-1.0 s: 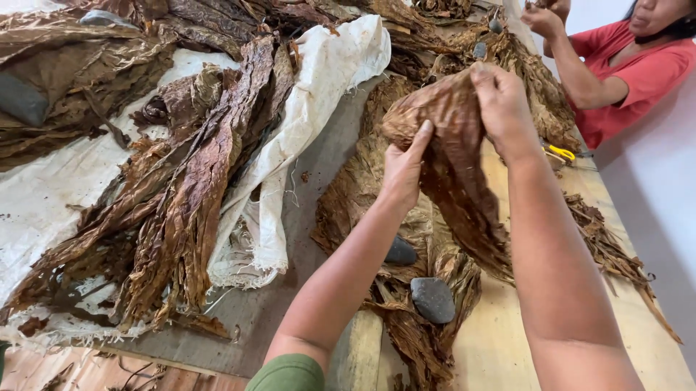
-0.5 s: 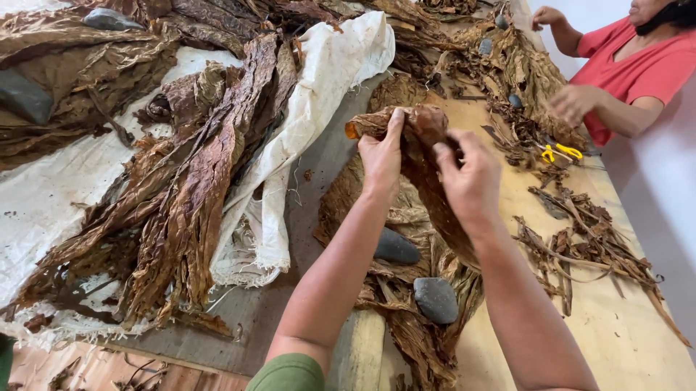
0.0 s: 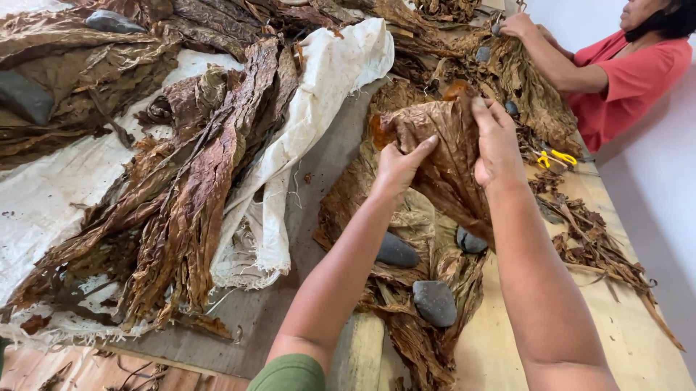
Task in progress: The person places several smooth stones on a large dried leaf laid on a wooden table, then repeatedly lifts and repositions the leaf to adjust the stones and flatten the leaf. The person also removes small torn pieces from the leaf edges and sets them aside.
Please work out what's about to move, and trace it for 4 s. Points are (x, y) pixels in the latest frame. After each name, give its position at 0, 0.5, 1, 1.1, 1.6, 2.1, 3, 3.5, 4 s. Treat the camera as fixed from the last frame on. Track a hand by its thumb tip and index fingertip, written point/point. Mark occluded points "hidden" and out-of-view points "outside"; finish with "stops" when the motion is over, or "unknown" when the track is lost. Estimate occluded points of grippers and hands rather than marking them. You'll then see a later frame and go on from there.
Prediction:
large dried brown leaf: (448, 150) (445, 156) (455, 147) (461, 144) (437, 137) (442, 142) (490, 119) (433, 150) (437, 154)
left hand: (430, 143)/(414, 146) (382, 109)/(383, 119) (362, 112)/(386, 137) (390, 117)/(410, 151) (435, 157)/(430, 155) (397, 134)/(394, 134) (453, 155)/(450, 159) (416, 147)/(417, 149) (405, 143)/(405, 155)
right hand: (471, 97)/(469, 105) (502, 104)/(497, 101) (502, 94)/(514, 111) (514, 92)/(522, 109) (463, 127)/(469, 129) (512, 124)/(503, 132) (562, 88)/(549, 97) (450, 164)/(449, 170) (470, 166)/(468, 166)

